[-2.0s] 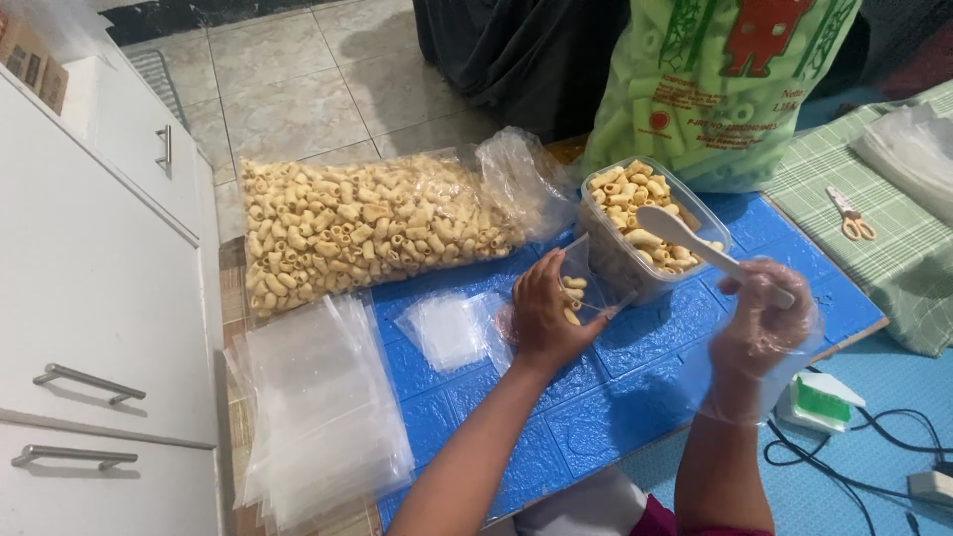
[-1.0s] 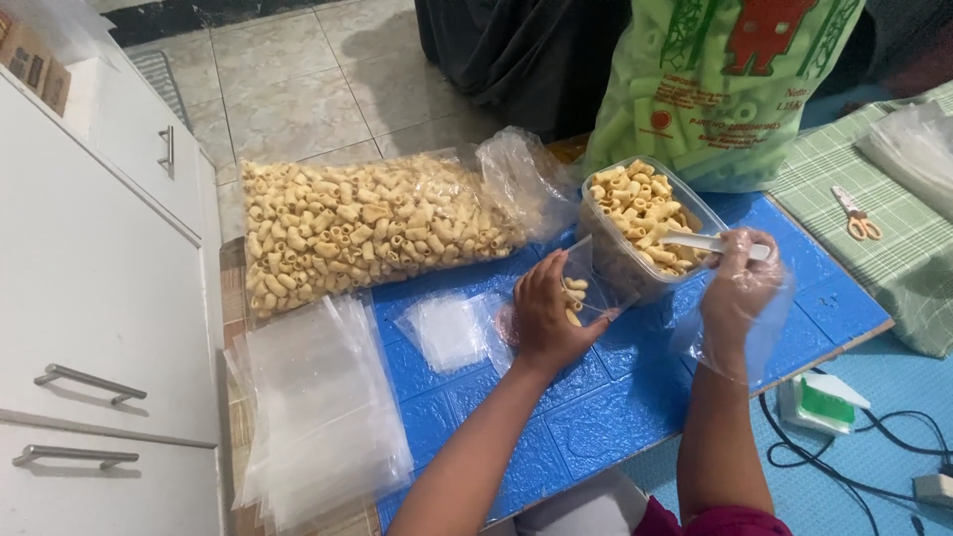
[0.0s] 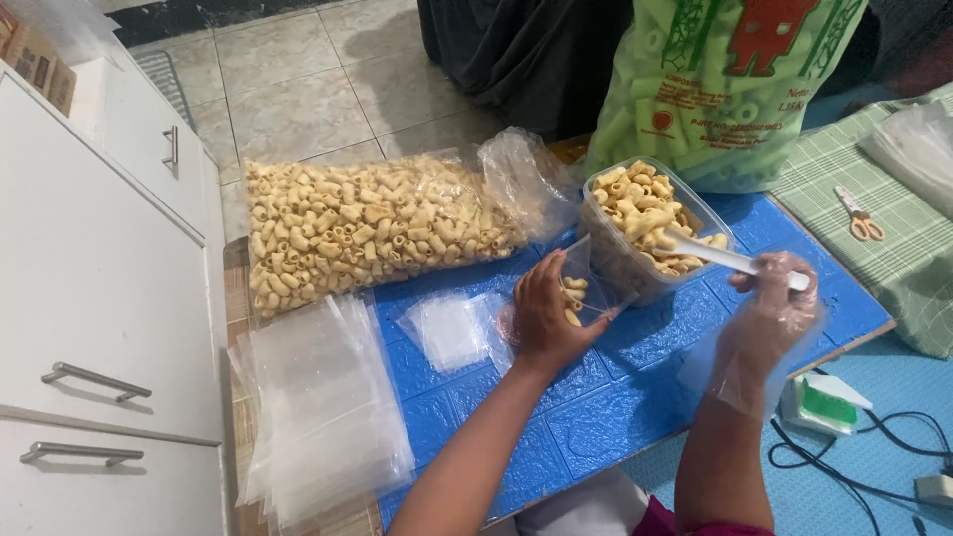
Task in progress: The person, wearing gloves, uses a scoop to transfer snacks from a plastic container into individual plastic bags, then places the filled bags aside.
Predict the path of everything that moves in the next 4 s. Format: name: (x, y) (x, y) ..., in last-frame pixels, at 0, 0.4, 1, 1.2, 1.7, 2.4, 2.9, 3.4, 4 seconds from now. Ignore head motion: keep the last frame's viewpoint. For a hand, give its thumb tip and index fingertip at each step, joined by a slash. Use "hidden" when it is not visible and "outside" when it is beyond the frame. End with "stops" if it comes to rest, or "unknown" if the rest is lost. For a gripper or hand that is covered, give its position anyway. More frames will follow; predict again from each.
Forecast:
white plastic spoon: (721, 258) (684, 265) (765, 257) (733, 235) (721, 235) (735, 246) (687, 258) (696, 220) (670, 242)
right hand: (776, 260)/(764, 260) (745, 292)/(738, 284) (822, 267)/(797, 265) (781, 221)/(762, 225) (775, 231)/(760, 230) (787, 250)/(778, 251) (754, 285)/(723, 286) (724, 243)/(708, 241) (685, 267)/(671, 259)

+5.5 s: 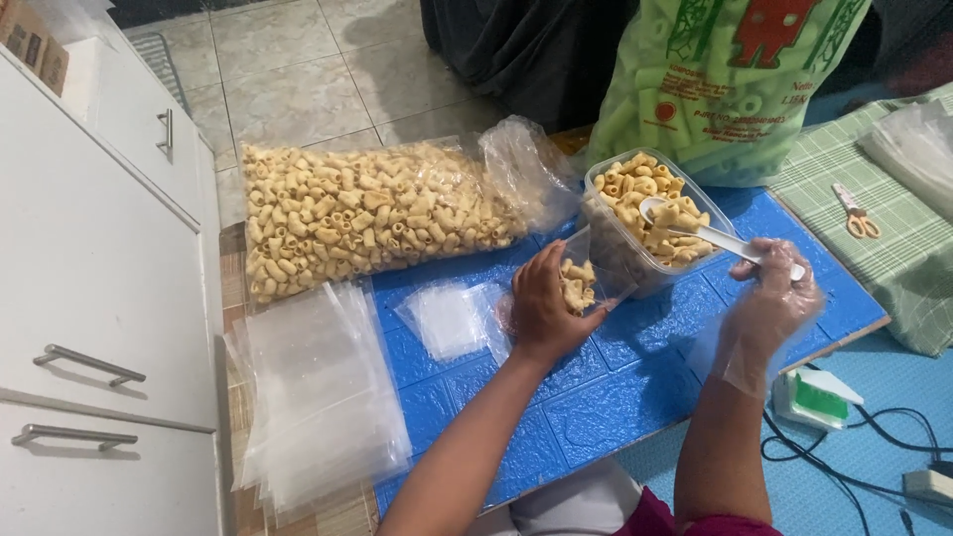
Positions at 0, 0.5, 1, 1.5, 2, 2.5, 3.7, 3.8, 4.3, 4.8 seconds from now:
white plastic spoon: (715, 238) (707, 239) (686, 243) (690, 244) (694, 246) hidden hidden hidden hidden hidden
small clear zip bag of snacks: (582, 278) (585, 279) (586, 281) (560, 262) (515, 248) (524, 236) (520, 224) stops
left hand: (614, 302)/(562, 245) (610, 305)/(561, 244) (612, 307)/(562, 247) (599, 294)/(526, 237) (574, 277)/(468, 219) (567, 287)/(459, 237) (477, 267)/(455, 257) (485, 269)/(460, 251) (484, 266)/(469, 254) (480, 264)/(474, 259)
right hand: (777, 254)/(757, 245) (784, 260)/(743, 260) (718, 235)/(703, 235) (646, 270)/(645, 236) (492, 248)/(510, 232) (539, 210)/(546, 214) (556, 217)/(571, 232) (561, 213)/(571, 228) (566, 211)/(576, 222) (564, 209)/(577, 217)

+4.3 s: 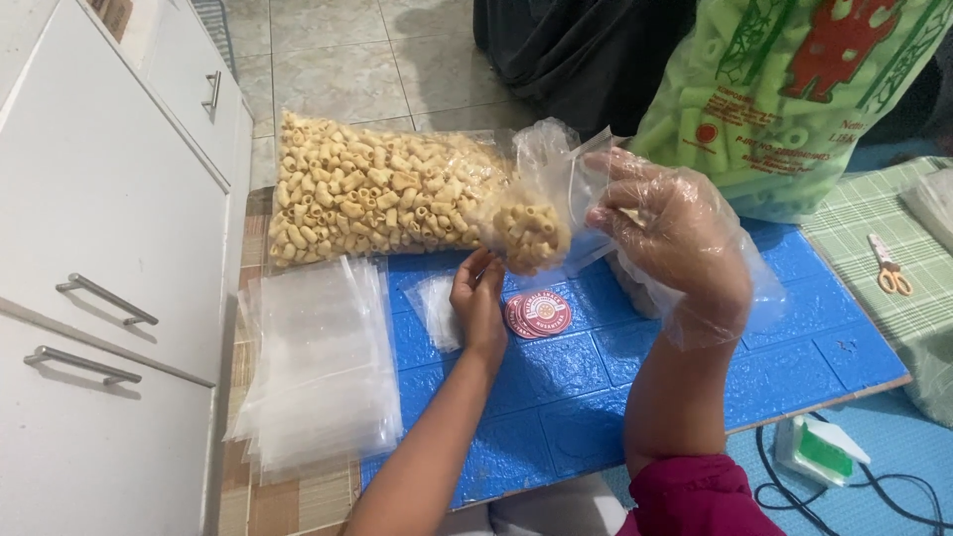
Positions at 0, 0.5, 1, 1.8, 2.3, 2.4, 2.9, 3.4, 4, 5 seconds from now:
small clear zip bag of snacks: (545, 220) (544, 222) (547, 227) (557, 207) (554, 222) (554, 218) (564, 207) (566, 203) (567, 198) (579, 233)
left hand: (499, 263)/(485, 249) (495, 261)/(490, 256) (505, 261)/(503, 262) (488, 253)/(491, 267) (476, 256)/(484, 250) (476, 256)/(487, 246) (534, 274)/(532, 273) (509, 259)/(490, 257) (511, 262)/(503, 263) (564, 278)/(510, 235)
right hand: (590, 214)/(598, 227) (588, 212)/(600, 222) (592, 218)/(605, 234) (626, 160)/(622, 176) (602, 206)/(603, 191) (613, 186)/(609, 185) (635, 152)/(628, 165) (648, 147)/(640, 164) (666, 137)/(652, 167) (593, 193)/(598, 195)

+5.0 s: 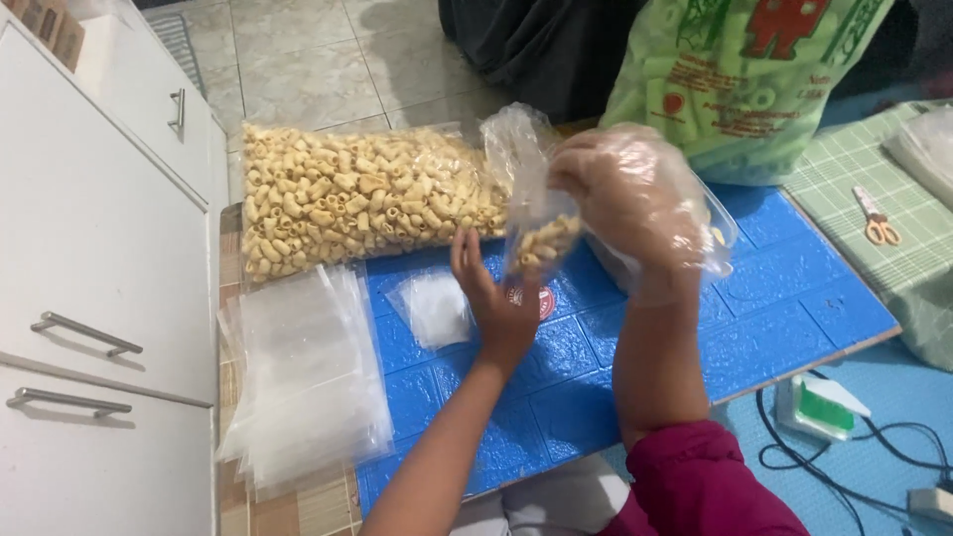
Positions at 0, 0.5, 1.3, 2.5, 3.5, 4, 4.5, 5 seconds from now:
white plastic spoon: hidden (694, 241) (694, 241) (686, 240) (665, 213) (697, 226) (690, 229) (708, 216)
left hand: (538, 266)/(478, 228) (578, 233)/(483, 186) (569, 237)/(523, 189) (542, 254)/(532, 182) (548, 257)/(536, 187) (547, 257)/(535, 188) (548, 258)/(535, 188) (552, 250)/(536, 191)
right hand: (553, 179)/(558, 179) (549, 149)/(558, 160) (707, 168)/(703, 160) (727, 243)/(724, 249) (716, 232)/(724, 233) (741, 235)/(725, 239) (750, 241)/(735, 241) (767, 259)/(750, 247)

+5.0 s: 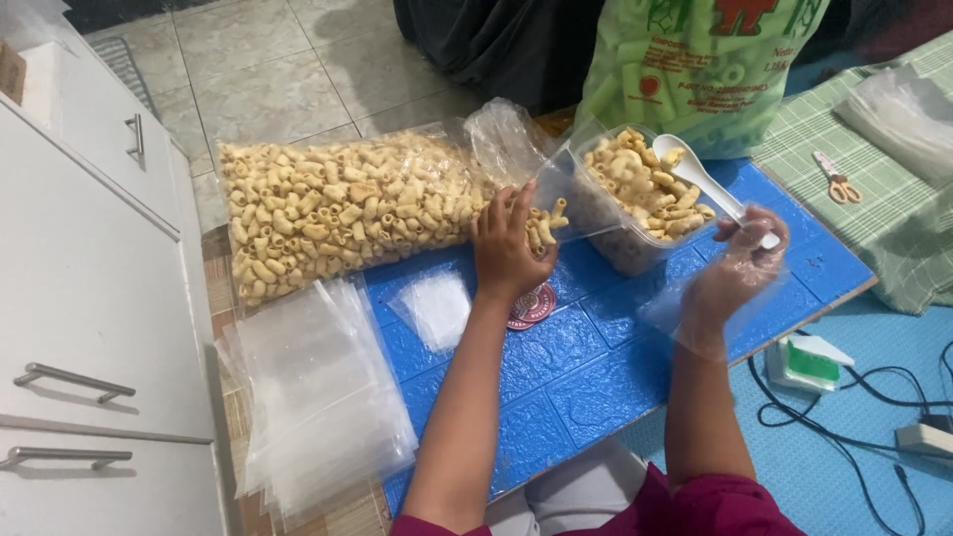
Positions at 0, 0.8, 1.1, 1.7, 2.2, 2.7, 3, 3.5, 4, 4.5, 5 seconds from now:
white plastic spoon: (712, 189) (677, 205) (677, 209) (711, 193) (662, 183) (642, 186) (695, 206) (679, 200) (675, 207) (724, 208) (717, 217)
right hand: (766, 225)/(748, 216) (721, 215)/(700, 219) (715, 207)/(705, 212) (760, 221)/(747, 219) (699, 224)/(698, 220) (660, 215)/(656, 211) (746, 227)/(727, 229) (733, 209)/(705, 216) (714, 209)/(690, 212) (761, 239)/(749, 229) (759, 226)/(738, 224)

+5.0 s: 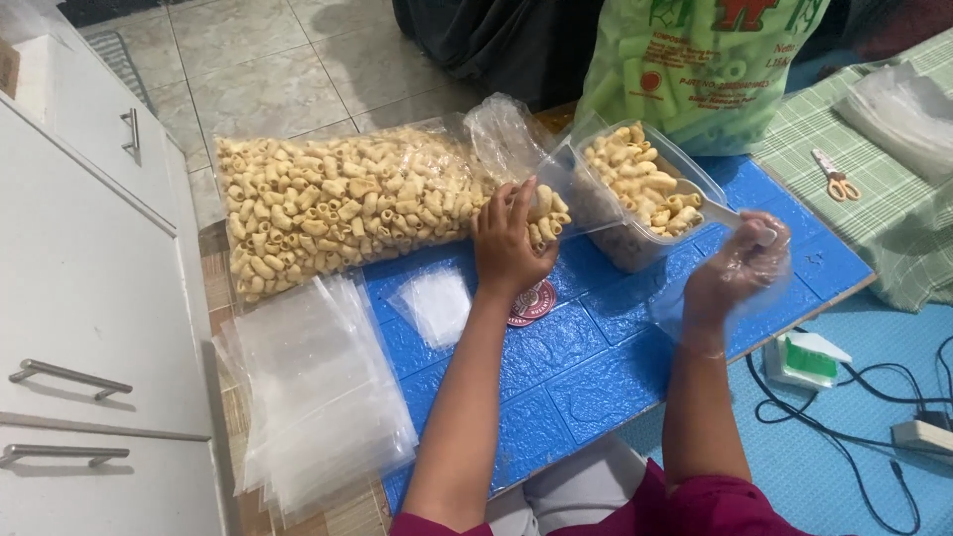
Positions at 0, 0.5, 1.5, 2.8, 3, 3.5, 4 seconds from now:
white plastic spoon: (719, 213) (706, 206) (704, 172) (689, 253) (676, 268) (676, 292) (670, 306)
small clear zip bag of snacks: (558, 203) (558, 202) (560, 204) (502, 317) (479, 363) (512, 376) (503, 380)
clear plastic snack container: (645, 192) (645, 192) (645, 192) (627, 265) (613, 278) (612, 294) (614, 293)
left hand: (556, 237)/(532, 179) (553, 243)/(531, 176) (550, 245)/(530, 178) (538, 370)/(450, 298) (518, 423)/(443, 348) (539, 421)/(458, 362) (535, 423)/(454, 366)
right hand: (762, 222)/(741, 220) (748, 217)/(731, 218) (753, 220)/(739, 200) (709, 260)/(690, 254) (694, 283)/(681, 261) (704, 308)/(693, 285) (738, 379)/(703, 394)

